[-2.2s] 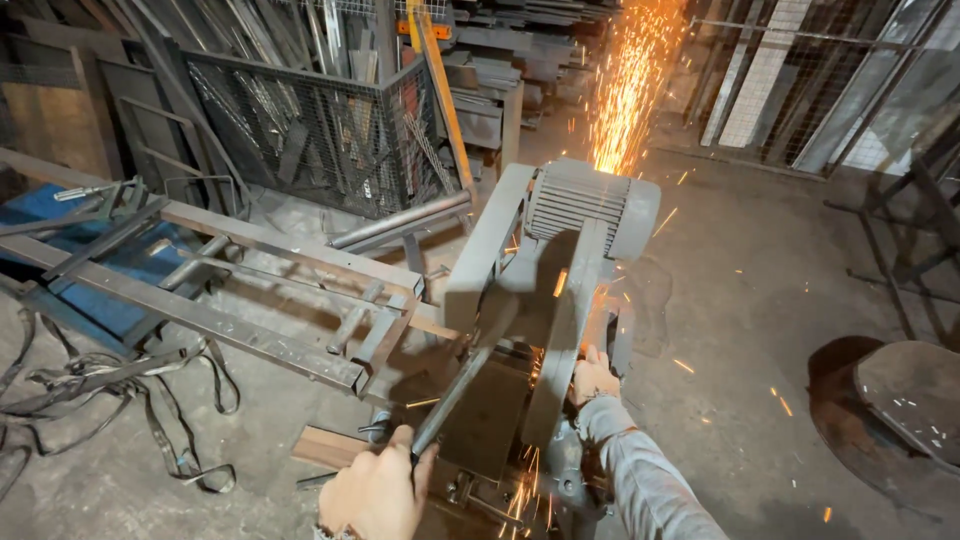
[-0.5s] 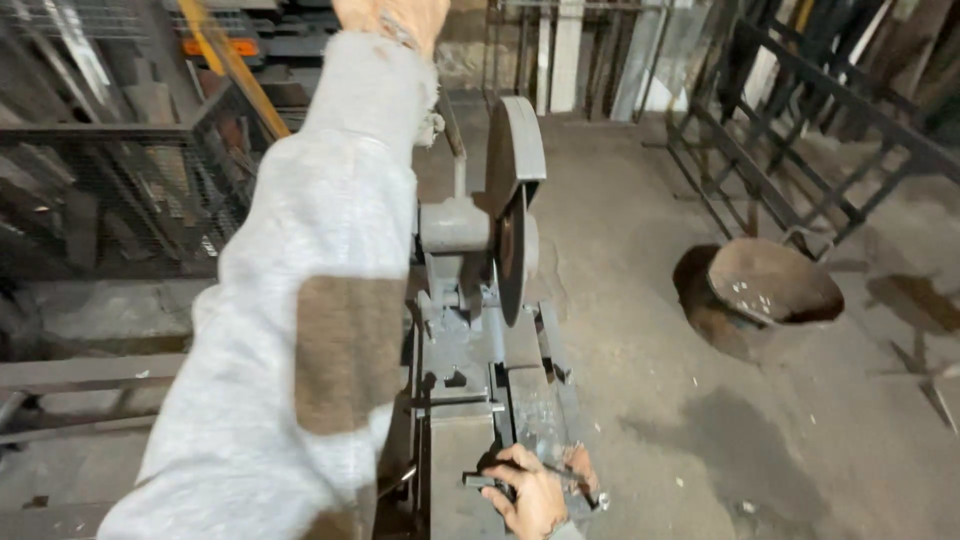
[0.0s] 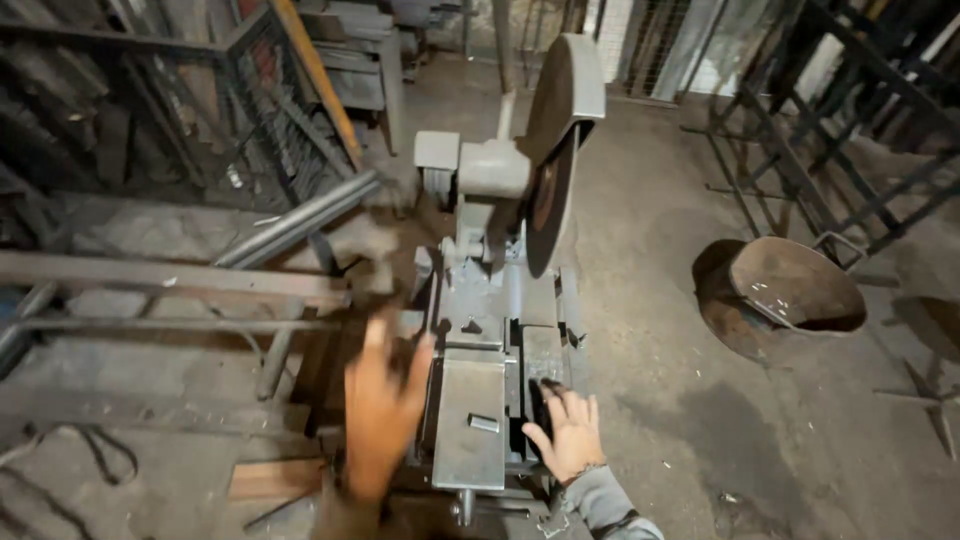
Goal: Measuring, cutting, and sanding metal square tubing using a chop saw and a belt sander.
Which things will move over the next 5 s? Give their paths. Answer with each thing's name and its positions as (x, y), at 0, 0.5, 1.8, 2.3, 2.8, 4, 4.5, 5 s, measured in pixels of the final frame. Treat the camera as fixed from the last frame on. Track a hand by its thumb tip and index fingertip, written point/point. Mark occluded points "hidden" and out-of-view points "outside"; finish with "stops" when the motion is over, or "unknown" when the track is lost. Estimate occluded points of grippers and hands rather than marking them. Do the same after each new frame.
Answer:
longer square metal tube piece: (477, 355) (477, 355) (460, 346) (453, 347) (420, 277) (594, 405) (659, 335) (656, 259)
vise screw with metal T-handle: (480, 507) (487, 504) hidden (510, 526) (490, 517) hidden hidden hidden
left hand: (428, 344)/(398, 312) (461, 512)/(445, 499) (424, 357)/(429, 337) (417, 354)/(422, 342) (380, 287)/(390, 280) unknown
right hand: (529, 424)/(549, 389) (507, 506)/(513, 502) unknown

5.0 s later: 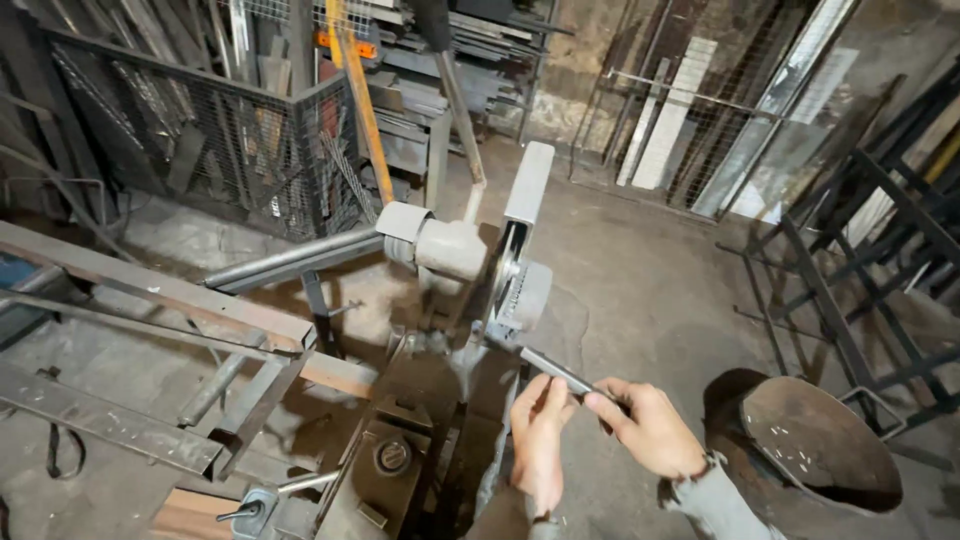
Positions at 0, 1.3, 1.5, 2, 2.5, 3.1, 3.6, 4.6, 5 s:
longer square metal tube piece: (573, 381) (534, 356) (535, 355) (537, 356) (540, 358) (550, 359) (536, 356) stops
left hand: (558, 381)/(572, 379) (524, 357)/(537, 355) (523, 357)/(536, 355) (525, 357)/(539, 361) (530, 359)/(542, 355) (531, 356)/(548, 360) (520, 352)/(538, 360) stops
right hand: (589, 401)/(590, 406) (548, 369)/(556, 372) (545, 371)/(555, 375) (553, 372)/(553, 370) (557, 369)/(552, 369) (569, 373)/(566, 365) (550, 366)/(553, 359) (558, 378)/(554, 367) (557, 368)/(557, 375)

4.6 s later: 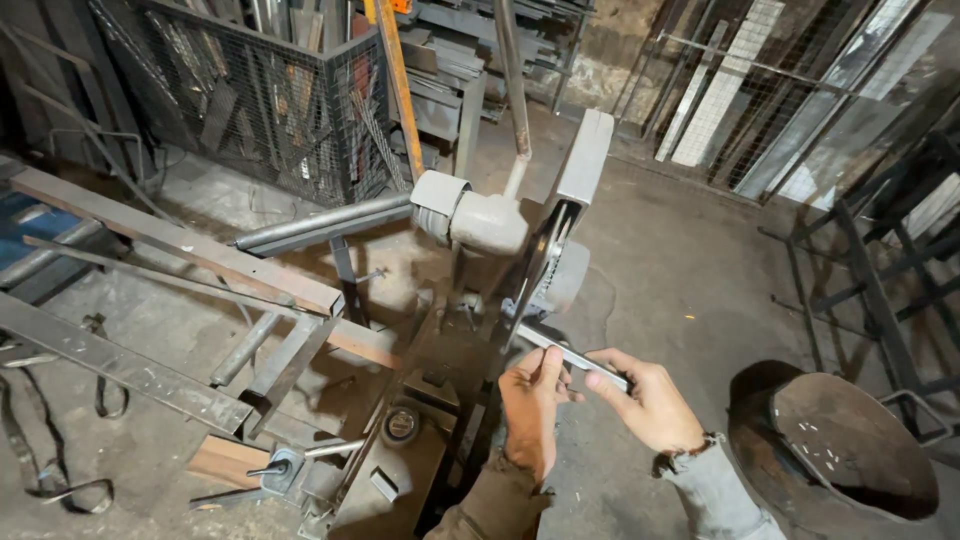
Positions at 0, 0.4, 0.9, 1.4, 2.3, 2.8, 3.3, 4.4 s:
left hand: (553, 350)/(573, 358) (552, 347)/(570, 358) (541, 347)/(553, 362) (567, 351)/(581, 371) (537, 341)/(559, 345) (567, 351)/(582, 366) (558, 345)/(575, 350) (548, 354)/(572, 347)
right hand: (589, 377)/(585, 363) (588, 365)/(587, 371) (571, 364)/(573, 368) (599, 382)/(601, 378) (563, 365)/(568, 373) (601, 384)/(602, 371) (592, 371)/(593, 370) (584, 377)/(590, 367)

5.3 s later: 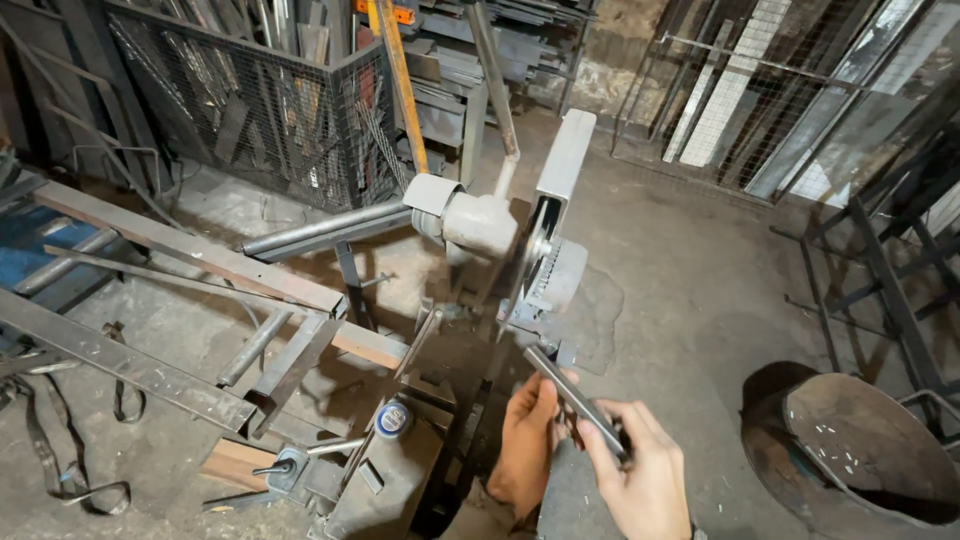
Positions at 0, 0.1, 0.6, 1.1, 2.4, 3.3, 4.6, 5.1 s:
longer square metal tube piece: (576, 402) (568, 392) (541, 369) (525, 375) (539, 360) (602, 410) (618, 425) (578, 478)
left hand: (547, 383)/(568, 376) (541, 376)/(563, 370) (517, 354)/(542, 352) (508, 349)/(539, 348) (524, 348)/(558, 346) (610, 417)/(623, 402) (627, 434)/(630, 418) (560, 498)/(551, 498)
right hand: (584, 423)/(594, 408) (577, 413)/(587, 399) (545, 386)/(558, 377) (518, 396)/(530, 379) (549, 382)/(556, 370) (642, 438)/(632, 425) (644, 445)/(629, 434) (597, 502)/(582, 490)

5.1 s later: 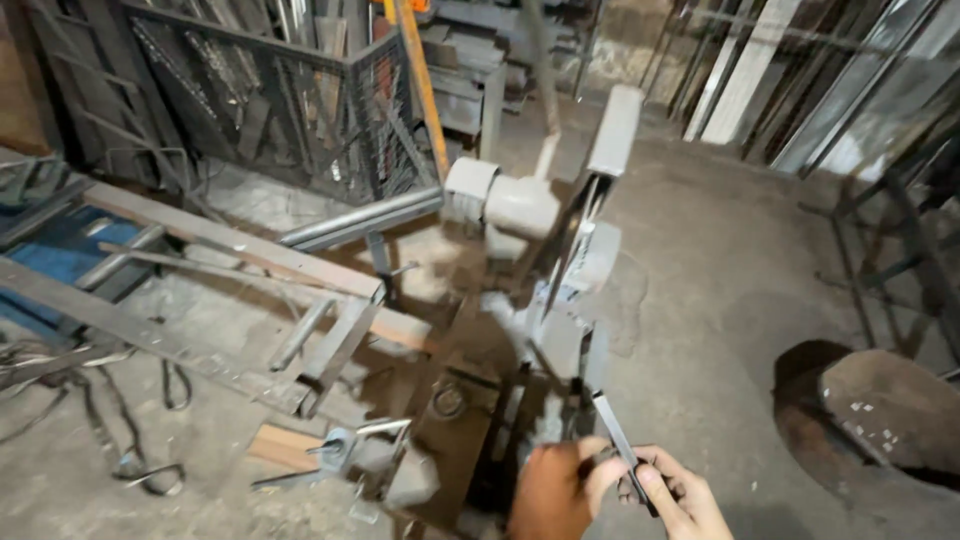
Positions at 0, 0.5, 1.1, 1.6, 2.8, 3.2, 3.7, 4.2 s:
longer square metal tube piece: (622, 450) outside (374, 459) (414, 484) (397, 487) stops
short square metal tube piece: hidden hidden hidden hidden (409, 465) (457, 470) (591, 364) (569, 306)
left hand: (614, 463)/(604, 463) (364, 454)/(366, 438) (334, 526)/(332, 517) (327, 521)/(326, 505) (329, 487)/(328, 471) (388, 501)/(390, 487) (432, 473)/(430, 461) (436, 481)/(431, 469)
right hand: (642, 472)/(626, 462) outside (375, 476)/(413, 454) (424, 492)/(450, 484) (438, 470)/(457, 470) (504, 482)/(498, 480) (600, 382)/(600, 367) (573, 317)/(584, 305)

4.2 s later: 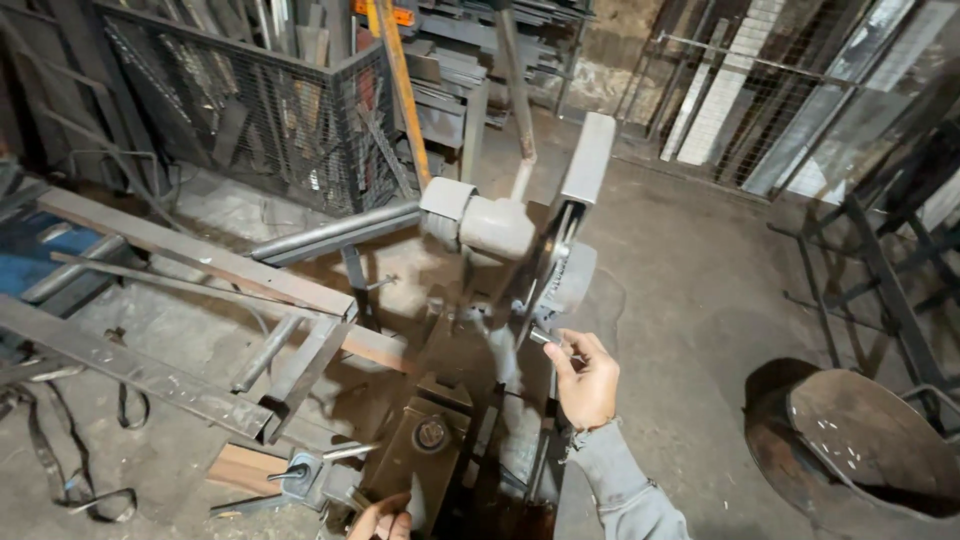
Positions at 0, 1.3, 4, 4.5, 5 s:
short square metal tube piece: (543, 339) (547, 361) (547, 340) (543, 344) (573, 377)
right hand: (548, 346)/(559, 334) (556, 369)/(564, 356) (557, 354)/(556, 348) (545, 344)/(550, 342) (598, 388)/(585, 380)

